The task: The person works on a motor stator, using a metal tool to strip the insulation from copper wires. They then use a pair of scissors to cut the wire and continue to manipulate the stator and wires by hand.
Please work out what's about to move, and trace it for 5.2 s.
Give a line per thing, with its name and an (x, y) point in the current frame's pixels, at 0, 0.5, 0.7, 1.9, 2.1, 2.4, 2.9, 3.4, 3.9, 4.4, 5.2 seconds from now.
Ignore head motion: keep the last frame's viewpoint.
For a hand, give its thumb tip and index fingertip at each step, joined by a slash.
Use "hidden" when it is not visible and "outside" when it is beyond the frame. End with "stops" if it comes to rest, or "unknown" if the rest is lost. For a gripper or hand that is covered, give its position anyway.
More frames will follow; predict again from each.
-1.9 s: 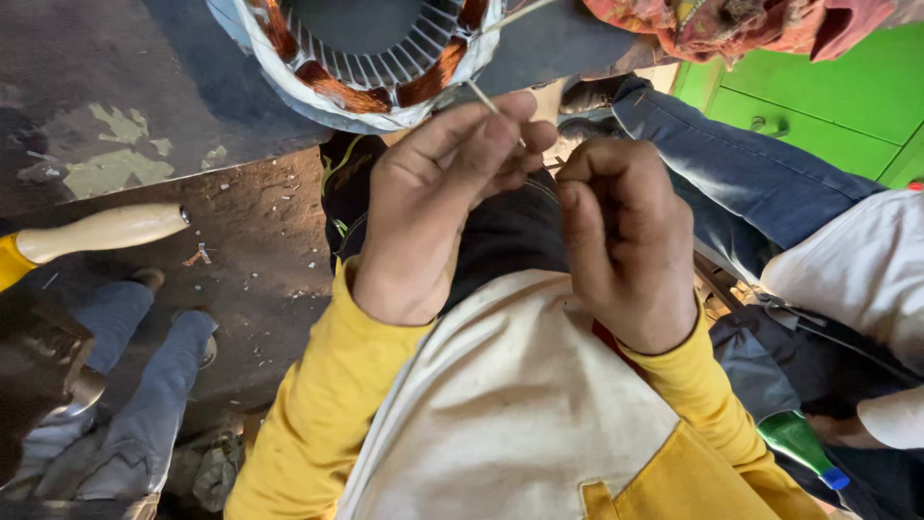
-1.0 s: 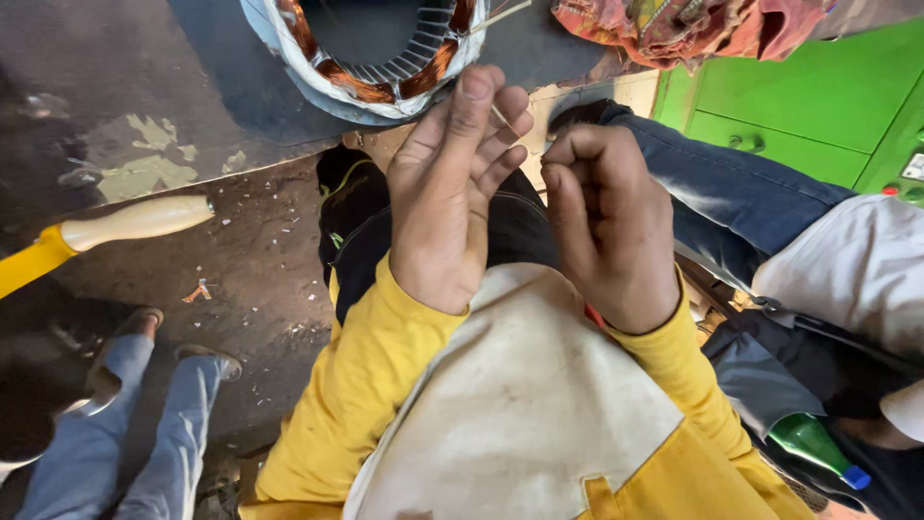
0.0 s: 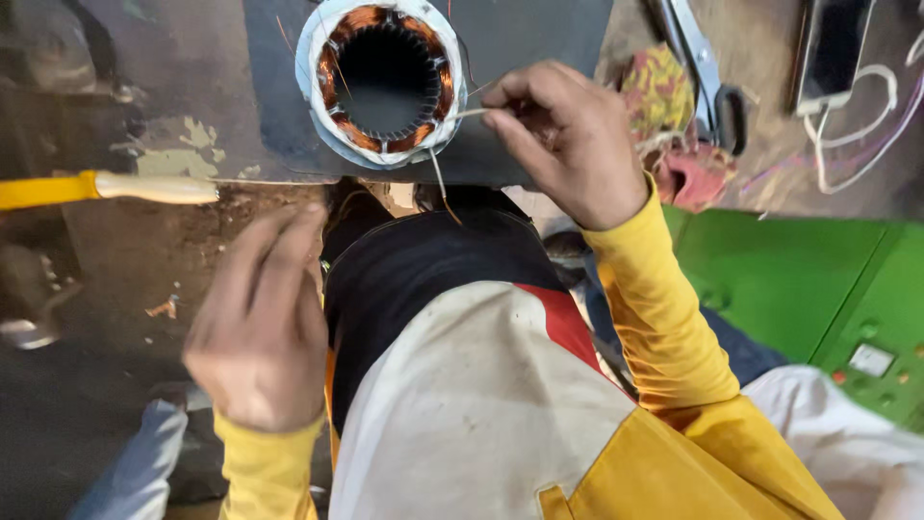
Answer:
green-handled screwdriver: hidden hidden hidden hidden hidden (393, 65) (417, 53) (392, 70) (413, 51) (397, 52) (411, 77)
motor stator with copper windings: (383, 79) (382, 53) (367, 66) (169, 46) stops
sleeved copper lead wire: (488, 110) (514, 131) (489, 139) (438, 131) (431, 105) (417, 90) stops
left hand: (327, 240)/(332, 211) (448, 131)/(445, 90) (450, 130)/(442, 98) (380, 153)/(406, 122) (368, 154)/(392, 132) (348, 145)/(366, 123) (360, 154)/(361, 137) (360, 160)/(358, 157) (343, 159)/(358, 153) (349, 156)/(357, 154) (343, 160)/(355, 155)
right hand: (494, 115)/(503, 98) (550, 135)/(560, 121) (603, 115)/(605, 81) outside unknown

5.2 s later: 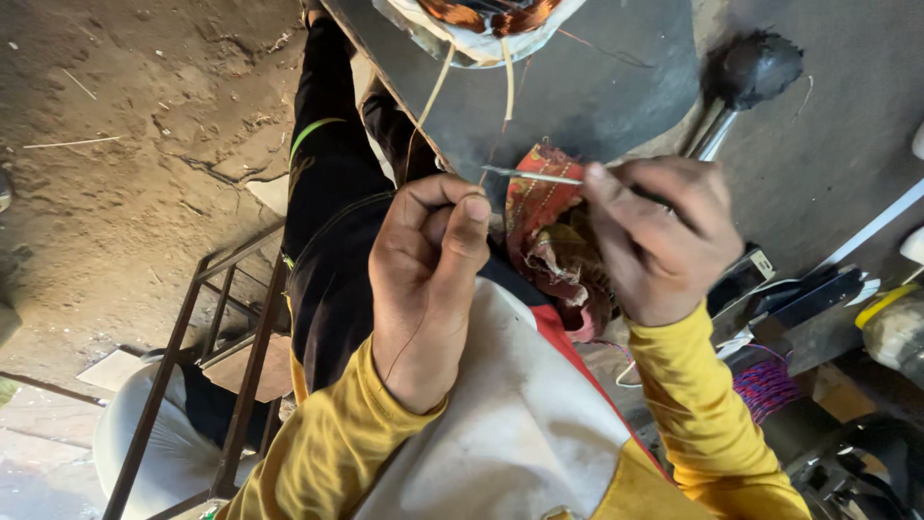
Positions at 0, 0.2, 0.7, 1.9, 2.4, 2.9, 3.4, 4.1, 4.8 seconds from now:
green-handled screwdriver: (585, 183) (569, 158) (556, 165) (558, 192) (602, 160) (584, 186) (575, 174) (567, 191) (589, 186)
left hand: (477, 210)/(479, 202) (479, 207)/(479, 198) (476, 213)/(478, 206) (473, 217)/(473, 216) (471, 221)/(469, 215) (473, 223)/(473, 210) (473, 222)/(473, 201) (468, 207)/(471, 186) (472, 224)/(461, 194)
right hand: (585, 184)/(587, 171) (581, 169)/(588, 156) (563, 168)/(576, 162) (561, 187)/(580, 191) (594, 161)/(615, 160) (580, 190)/(598, 188) (573, 174)/(592, 173) (585, 205)/(587, 187) (576, 191)/(591, 170)

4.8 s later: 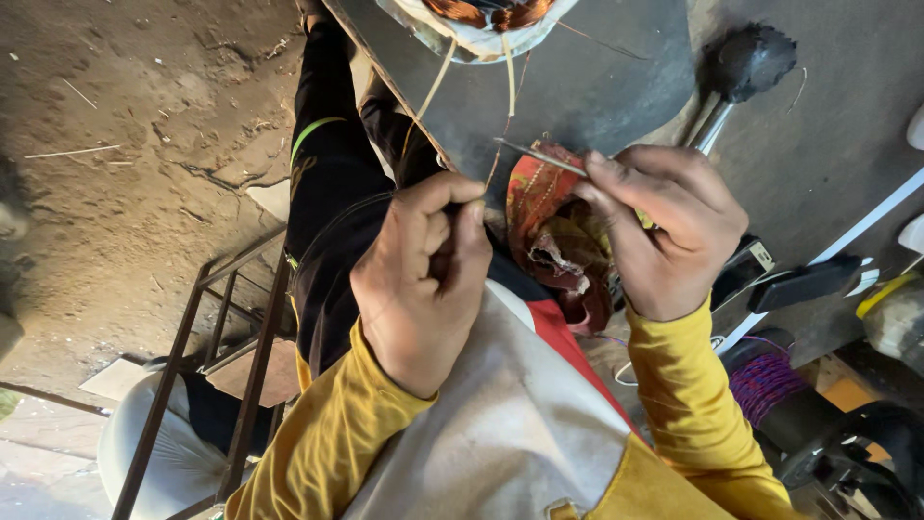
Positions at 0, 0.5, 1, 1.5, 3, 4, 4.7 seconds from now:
green-handled screwdriver: (589, 176) (575, 173) (540, 157) (547, 172) (571, 161) (565, 166) (563, 171)
left hand: (475, 214)/(464, 183) (469, 209)/(471, 190) (466, 210)/(476, 195) (467, 208)/(476, 190) (466, 211)/(476, 197) (462, 203)/(455, 173) (457, 203)/(456, 178)
right hand: (576, 182)/(591, 160) (567, 177)/(581, 156) (538, 166)/(559, 154) (547, 186)/(566, 172) (560, 168)/(582, 153) (570, 175)/(584, 161) (566, 172)/(581, 168)

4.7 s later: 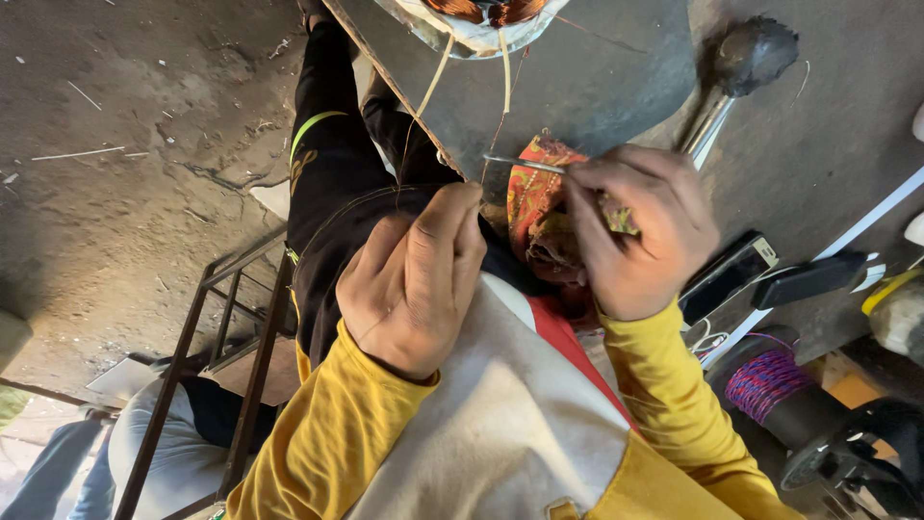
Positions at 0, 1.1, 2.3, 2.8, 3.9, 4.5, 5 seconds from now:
green-handled screwdriver: (569, 172) (582, 175) (578, 171) (591, 155) (587, 176) (569, 160) (611, 169)
left hand: (463, 204)/(462, 181) (448, 217)/(467, 171) (455, 210)/(466, 174) (458, 211)/(470, 171) (475, 220)/(488, 180) (468, 208)/(477, 193) (468, 208)/(478, 195)
right hand: (572, 173)/(587, 169) (593, 181)/(602, 173) (588, 176)/(601, 173) (592, 161)/(605, 162) (604, 186)/(598, 166) (579, 180)/(589, 170) (603, 179)/(617, 170)

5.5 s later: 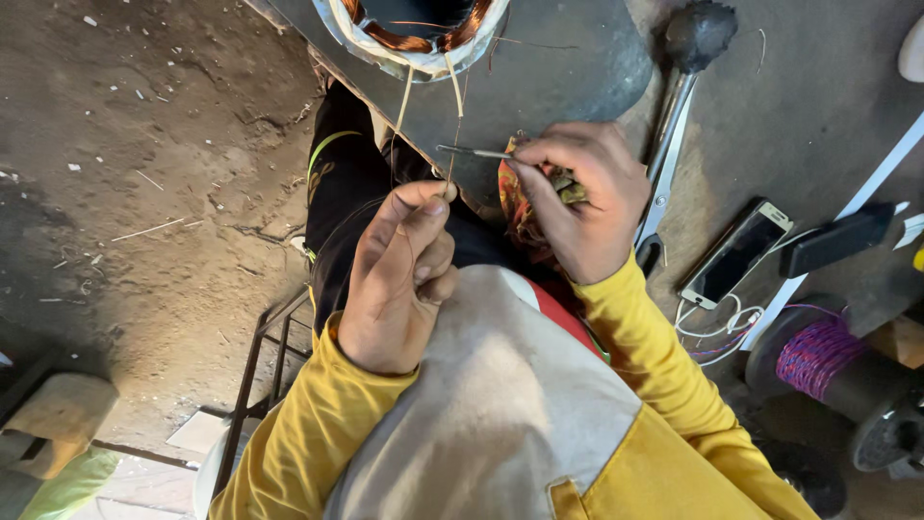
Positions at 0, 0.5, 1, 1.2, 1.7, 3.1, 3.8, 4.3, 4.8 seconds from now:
green-handled screwdriver: (520, 159) (520, 169) outside outside hidden hidden hidden hidden hidden
red and yellow patterned cloth: (527, 209) (527, 209) (527, 209) (527, 209) (641, 189) (732, 176) (766, 188) outside outside
sleeved copper lead wire: (459, 126) (458, 124) (497, 99) stops
left hand: (434, 210)/(439, 198) (430, 206)/(438, 197) (440, 270)/(416, 202) (428, 292)/(421, 244) (666, 224)/(641, 191) (739, 184)/(724, 199) (748, 223)/(748, 222) outside outside
right hand: (520, 170)/(530, 156) (517, 171)/(531, 160) (894, 7)/(922, 6) outside (760, 210)/(774, 190) (690, 289)/(705, 287) (700, 292)/(693, 282) outside unknown

